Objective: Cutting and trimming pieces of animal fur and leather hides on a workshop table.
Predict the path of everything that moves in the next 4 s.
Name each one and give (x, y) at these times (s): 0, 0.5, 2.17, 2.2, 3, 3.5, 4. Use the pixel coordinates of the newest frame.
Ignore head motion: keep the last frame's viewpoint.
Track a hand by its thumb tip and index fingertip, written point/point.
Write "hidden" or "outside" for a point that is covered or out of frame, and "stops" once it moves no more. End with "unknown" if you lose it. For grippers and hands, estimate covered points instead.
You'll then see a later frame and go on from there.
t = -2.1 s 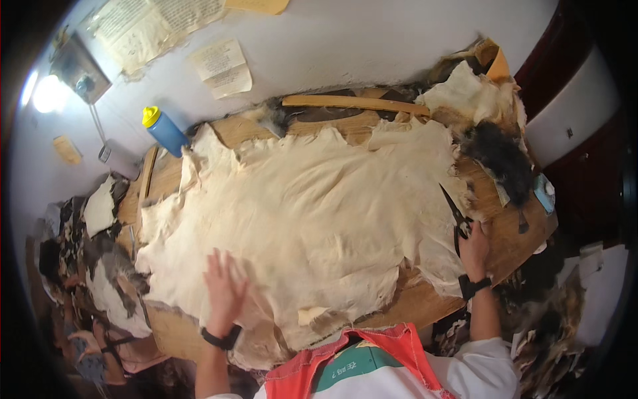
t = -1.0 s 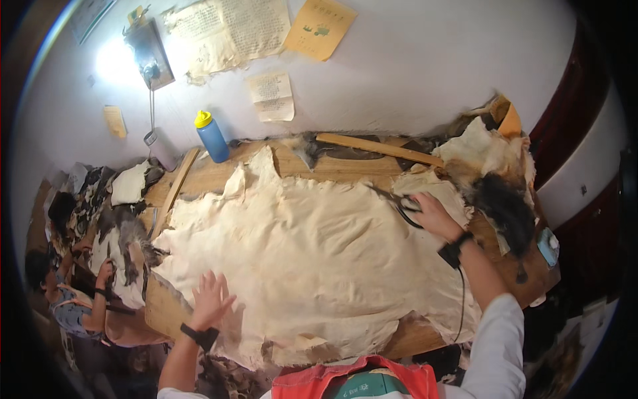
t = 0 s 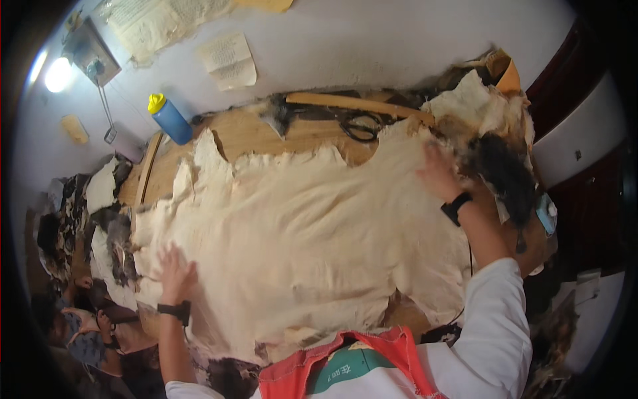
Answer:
large cream animal hide: (304, 239) (289, 253) (345, 253) (345, 253) (360, 261) (353, 262) (350, 257)
left hand: (193, 268)/(175, 244) (289, 358)/(316, 342) (400, 251)/(381, 228) (400, 252)/(381, 228) (420, 302)/(407, 296) (430, 325)/(429, 331) (444, 312)/(452, 290)
right hand: (417, 173)/(422, 144) (389, 271)/(392, 230) (431, 321)/(433, 316) (429, 321)/(433, 317) (465, 322)/(467, 317) (463, 294)/(465, 277) (486, 267)/(483, 268)

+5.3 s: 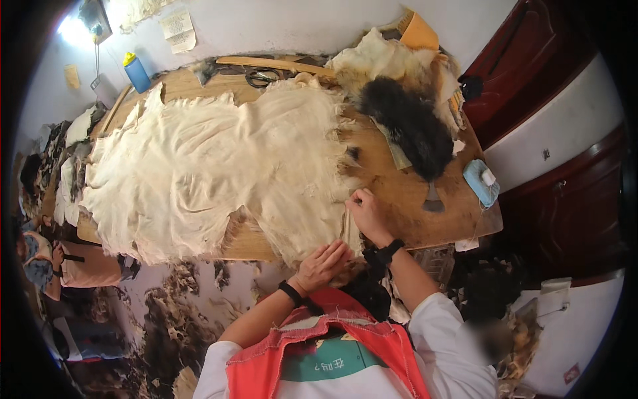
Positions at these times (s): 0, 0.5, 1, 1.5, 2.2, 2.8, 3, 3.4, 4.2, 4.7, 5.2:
large cream animal hide: (219, 175) (218, 176) (217, 176) (194, 174) (184, 177) (179, 174) (186, 173) (196, 173) (207, 167) (187, 158) (169, 156)
left hand: (336, 269)/(351, 251) (321, 266)/(317, 235) (312, 264)/(311, 234) (277, 245)/(263, 215) (235, 232)/(212, 216) (139, 192)/(126, 181) (135, 181)/(121, 165) (149, 160)/(135, 143) (173, 136)/(165, 116) (145, 190)/(142, 155) (143, 217)/(134, 181)
right hand: (347, 201)/(352, 201) (351, 247)/(370, 224) (324, 251)/(352, 222) (322, 252)/(334, 218) (333, 245)/(344, 211) (312, 169)/(319, 146) (300, 182)/(309, 151) (335, 178)/(347, 152) (330, 167)/(344, 147) (286, 193)/(313, 161) (180, 186)/(185, 152)

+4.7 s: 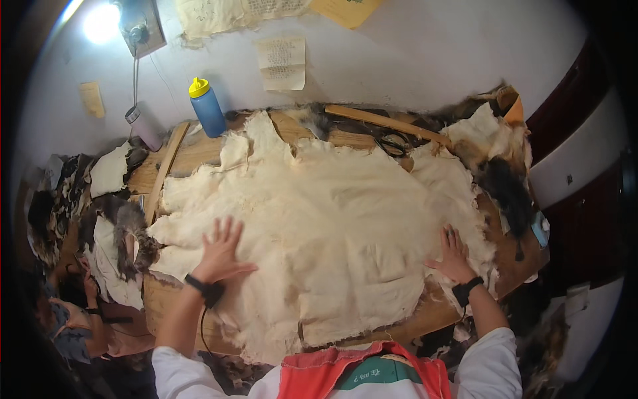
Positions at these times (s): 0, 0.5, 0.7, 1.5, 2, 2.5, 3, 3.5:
large cream animal hide: (324, 234) (313, 239) (305, 232) (284, 251) (267, 258) stops
left hand: (257, 271)/(238, 223) (261, 304)/(232, 258) (253, 309)/(218, 269) (277, 324)/(230, 302) unknown
right hand: (427, 262)/(444, 229) (334, 273)/(329, 231) (324, 260)/(316, 227) (396, 191)/(402, 160) (399, 244)/(392, 209) unknown

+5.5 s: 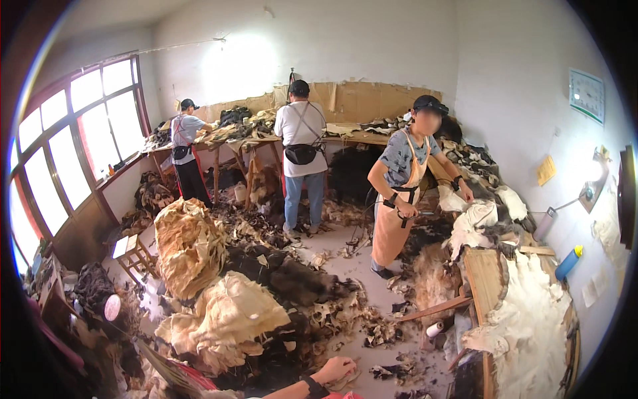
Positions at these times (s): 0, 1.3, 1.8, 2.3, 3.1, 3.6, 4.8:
left hand: (349, 365)/(350, 368) (332, 332)/(314, 310) (263, 267)/(215, 247) (270, 264)/(224, 239) (300, 250)/(264, 230) (266, 258)/(222, 240) (260, 239)/(239, 215)
right hand: outside outside outside/(507, 395) outside outside outside outside

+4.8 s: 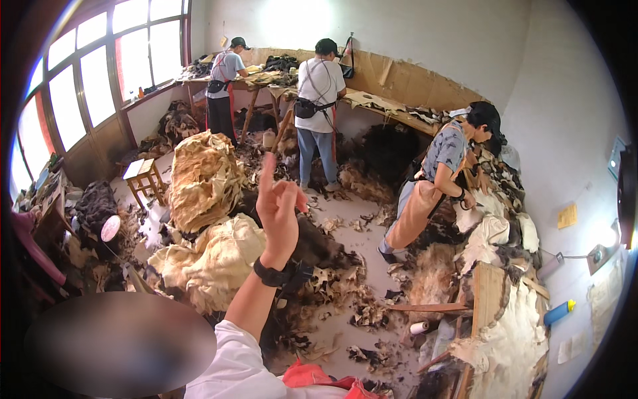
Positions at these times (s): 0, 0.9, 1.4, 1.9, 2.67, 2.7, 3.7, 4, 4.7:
large cream animal hide: (513, 354) (513, 354) (513, 354) (513, 354) (510, 377) (510, 378) (513, 372) (519, 354) (503, 383)
left hand: (291, 185)/(274, 155) (303, 252)/(263, 209) unknown

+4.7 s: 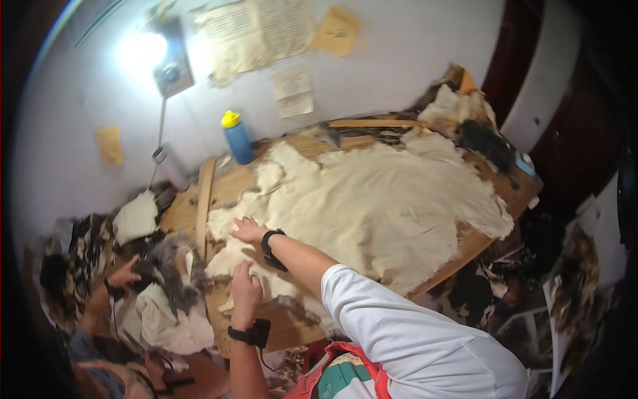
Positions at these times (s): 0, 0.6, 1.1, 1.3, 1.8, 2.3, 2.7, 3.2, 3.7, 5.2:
large cream animal hide: (359, 214) (367, 221) (378, 212) (380, 213) (392, 210) (399, 207) (405, 212) (386, 210) (393, 203) (436, 191)
left hand: (253, 277)/(252, 260) (269, 268)/(248, 245) (367, 231)/(341, 214) (374, 231)/(343, 214) (380, 230)/(352, 210) (415, 232)/(395, 205) (415, 246)/(395, 218) (384, 281)/(362, 242) (410, 266)/(401, 226) (445, 189)/(419, 174)
right hand: (230, 237)/(238, 222) (436, 217)/(446, 198) (411, 283)/(400, 279) (401, 281)/(399, 279) (441, 285)/(434, 279) (428, 267)/(427, 267) (455, 257)/(450, 251) (404, 238)/(397, 212) (412, 219)/(409, 200) (473, 261)/(478, 257)

